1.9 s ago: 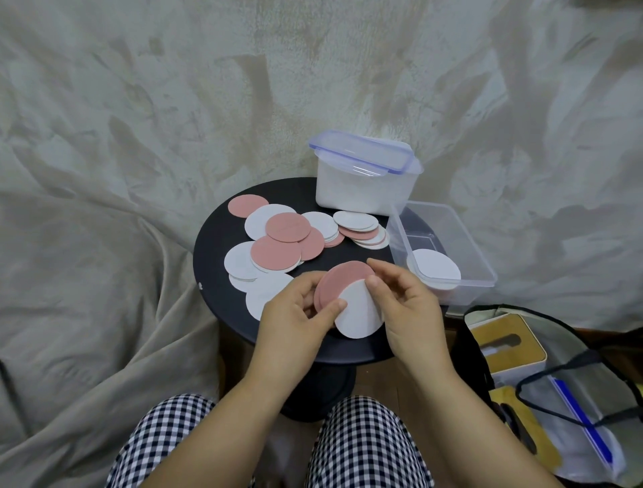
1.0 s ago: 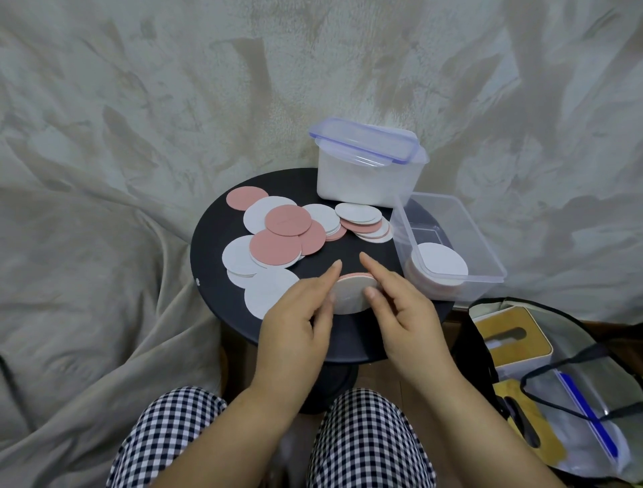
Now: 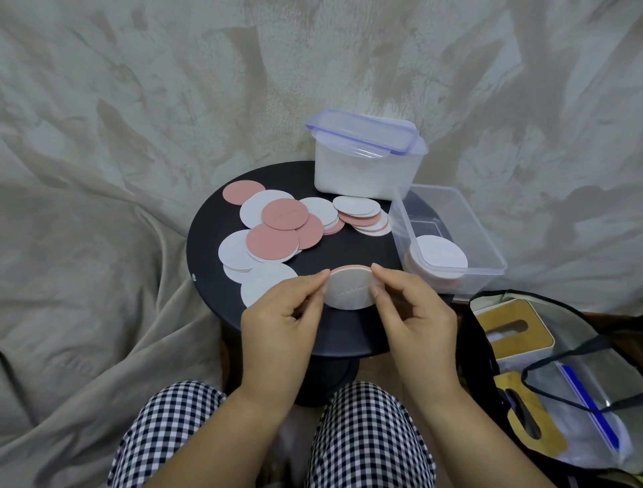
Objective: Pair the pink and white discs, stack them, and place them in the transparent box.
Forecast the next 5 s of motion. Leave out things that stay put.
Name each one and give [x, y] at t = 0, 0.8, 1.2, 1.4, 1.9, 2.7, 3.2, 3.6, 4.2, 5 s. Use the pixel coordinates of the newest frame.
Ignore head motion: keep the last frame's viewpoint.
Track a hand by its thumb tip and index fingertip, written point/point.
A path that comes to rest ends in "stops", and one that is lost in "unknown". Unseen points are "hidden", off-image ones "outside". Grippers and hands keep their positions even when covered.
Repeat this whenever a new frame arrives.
stack of pink and white discs: [351, 288] [375, 276] [471, 231] [455, 246] [444, 252] [442, 251] stops
white disc: [267, 286] [267, 286] [267, 286] [267, 286] [267, 286] [267, 286] [273, 292] [272, 303] [259, 298] [240, 291]
pink disc: [304, 230] [304, 230] [304, 230] [304, 230] [304, 230] [304, 230] [307, 235] [320, 251] [330, 325] [264, 280]
left hand: [323, 287]/[328, 265] [341, 277]/[348, 256] [438, 275]/[429, 247] [431, 272]/[429, 257] [427, 274]/[429, 260] [424, 272]/[431, 256] [282, 313]/[281, 298] [286, 334]/[284, 311] [254, 305]/[264, 290] [239, 282]/[248, 270]
right hand: [374, 286]/[373, 262] [397, 273]/[393, 245] [491, 224]/[479, 205] [471, 233]/[456, 220] [455, 236]/[439, 231] [440, 241]/[435, 223] [301, 255]/[292, 227] [325, 286]/[318, 255] [331, 354]/[323, 330] [295, 243]/[297, 206]

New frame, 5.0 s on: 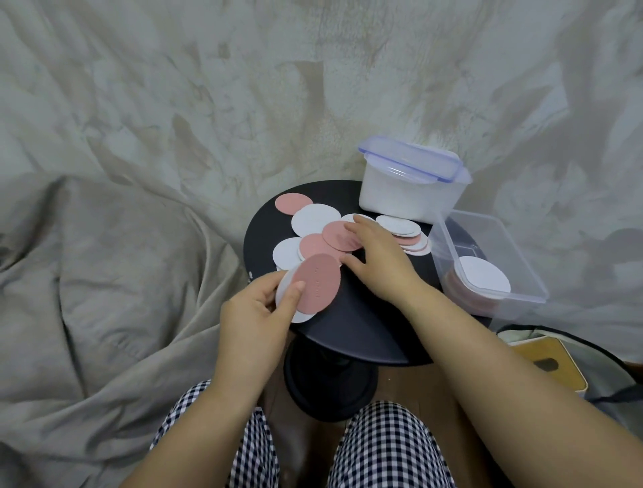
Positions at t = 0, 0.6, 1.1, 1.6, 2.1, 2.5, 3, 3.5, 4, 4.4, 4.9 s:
white disc: [298, 290] [296, 274] [342, 289] hidden hidden hidden hidden hidden hidden hidden hidden
pink disc: [315, 284] [309, 269] [354, 288] hidden hidden hidden hidden hidden hidden hidden hidden
pink disc: [342, 235] [358, 265] [369, 286] [392, 294] [392, 296] [394, 297] [440, 280] [542, 256] [517, 264] stops
left hand: [300, 281]/[311, 272] [296, 268]/[307, 261] [347, 284]/[356, 274] [370, 300]/[365, 264] [365, 300]/[365, 273] [359, 305]/[362, 281] [388, 287]/[394, 260] [481, 294]/[475, 272] [473, 292]/[473, 280] [482, 291]/[476, 279] [482, 291]/[475, 280]
right hand: [342, 253]/[345, 220] [377, 253]/[369, 243] [376, 278]/[378, 250] [399, 296]/[399, 259] [407, 301]/[408, 267] [406, 306]/[404, 277] [436, 290]/[444, 264] [535, 256]/[528, 240] [501, 260]/[488, 249] [494, 267]/[482, 249] [481, 278]/[481, 257]

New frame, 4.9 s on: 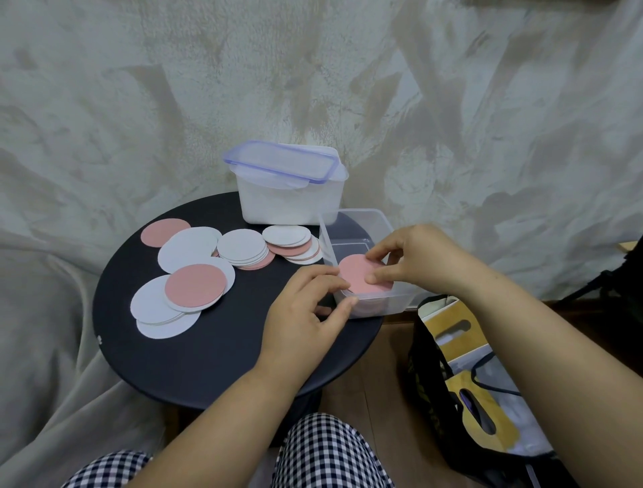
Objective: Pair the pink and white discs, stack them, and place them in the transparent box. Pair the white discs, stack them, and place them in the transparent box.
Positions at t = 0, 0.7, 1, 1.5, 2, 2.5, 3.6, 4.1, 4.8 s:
transparent plastic box: [367, 263] [370, 262] [375, 271] [374, 270] [373, 269] [370, 268] [338, 288] [359, 274] [353, 276]
pink disc: [365, 275] [356, 245] stops
left hand: [356, 296]/[351, 283] [346, 304]/[348, 273] [363, 328]/[368, 295] [340, 287]/[348, 245] [354, 304]/[352, 268] [324, 273]/[329, 250] [309, 316]/[302, 269] [323, 308]/[324, 263] [186, 315]/[175, 281]
right hand: [363, 277]/[363, 254] [385, 294]/[417, 251] [381, 306]/[435, 255] [375, 319]/[436, 268] [376, 317]/[445, 266] [403, 309]/[429, 276] [330, 336]/[378, 268] [360, 318]/[398, 267] [211, 343]/[198, 327]

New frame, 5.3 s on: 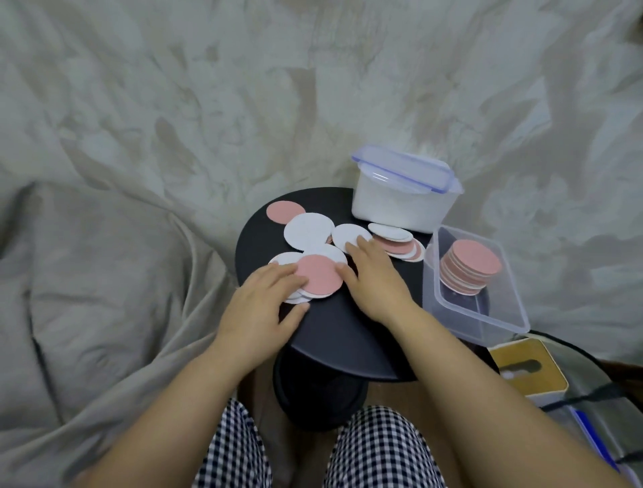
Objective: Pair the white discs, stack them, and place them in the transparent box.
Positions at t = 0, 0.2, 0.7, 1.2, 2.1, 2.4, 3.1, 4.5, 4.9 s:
pink disc: [318, 275] [318, 284] [323, 285] [346, 304] [248, 285] [271, 279] hidden hidden hidden
white disc: [352, 237] [361, 265] [360, 309] [373, 330] [267, 282] [290, 274] hidden hidden hidden
white disc: [329, 259] [329, 259] [329, 259] [329, 259] [331, 282] [342, 278] [358, 313] [362, 318] [382, 318]
left hand: [307, 304]/[301, 287] [317, 308]/[308, 286] [307, 292]/[311, 284] [323, 292]/[333, 291] [244, 279]/[249, 277] [269, 275]/[272, 274] [343, 315]/[356, 299] [335, 318]/[341, 304] [355, 314]/[364, 298]
right hand: [339, 260]/[347, 239] [353, 291]/[356, 265] [350, 359]/[358, 308] [390, 325]/[387, 318] [337, 293]/[331, 277] [362, 265]/[356, 263] [365, 307]/[364, 268] [394, 320]/[388, 297] [410, 321]/[408, 289]

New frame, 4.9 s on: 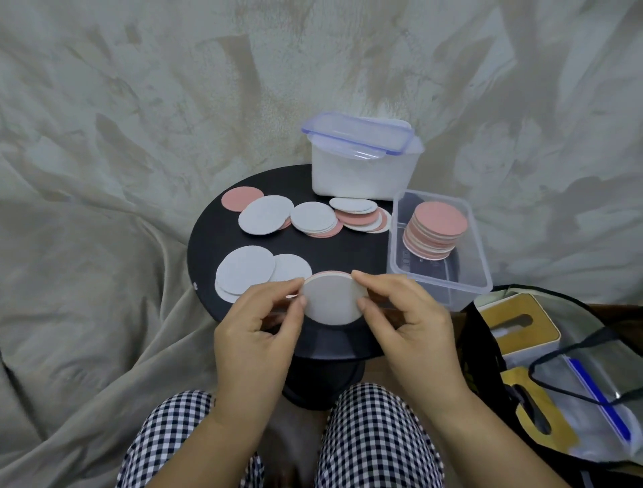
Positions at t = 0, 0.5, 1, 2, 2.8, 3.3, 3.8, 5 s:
white disc: [333, 298] [451, 243] [424, 269] [417, 282] stops
white disc: [246, 270] [246, 270] [246, 270] [246, 270] [246, 270] [246, 270] [251, 271] [219, 269]
white disc: [289, 270] [289, 270] [289, 270] [289, 270] [289, 270] [289, 270] [286, 278] [254, 271]
left hand: [304, 298]/[307, 280] [421, 274]/[413, 260] [411, 276]/[411, 260] [408, 275]/[407, 264] [408, 275]/[406, 262] [343, 255]/[347, 240] [257, 297]/[248, 268] [207, 267]/[209, 261]
right hand: [360, 298]/[351, 265] [469, 238]/[458, 215] [428, 255]/[414, 248] [426, 261]/[405, 252] [431, 264]/[406, 255] [388, 227]/[379, 217] [279, 294]/[273, 259] [287, 273]/[279, 267]

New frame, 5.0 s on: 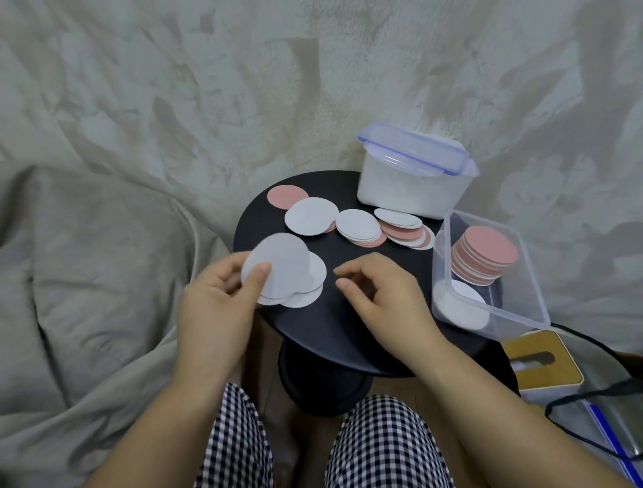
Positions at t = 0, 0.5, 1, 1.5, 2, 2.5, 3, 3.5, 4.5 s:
white disc: [276, 266] [239, 263] [329, 277] hidden hidden hidden hidden hidden hidden
white disc: [305, 272] [312, 261] [355, 270] [382, 300] [379, 299] [378, 302] [372, 304] [490, 266] [467, 300]
left hand: [266, 262]/[271, 257] [227, 259]/[231, 251] [327, 274]/[331, 267] [368, 306]/[382, 268] [352, 300]/[358, 273] [342, 302]/[350, 277] [339, 306]/[347, 286] [430, 294]/[433, 266] [465, 305]/[464, 283]
right hand: [338, 278]/[331, 272] [320, 266]/[317, 263] [381, 243]/[369, 251] [390, 298]/[392, 256] [397, 301]/[395, 276] [401, 309]/[397, 278] [402, 308]/[393, 287] [510, 270]/[522, 244] [480, 280]/[456, 267]

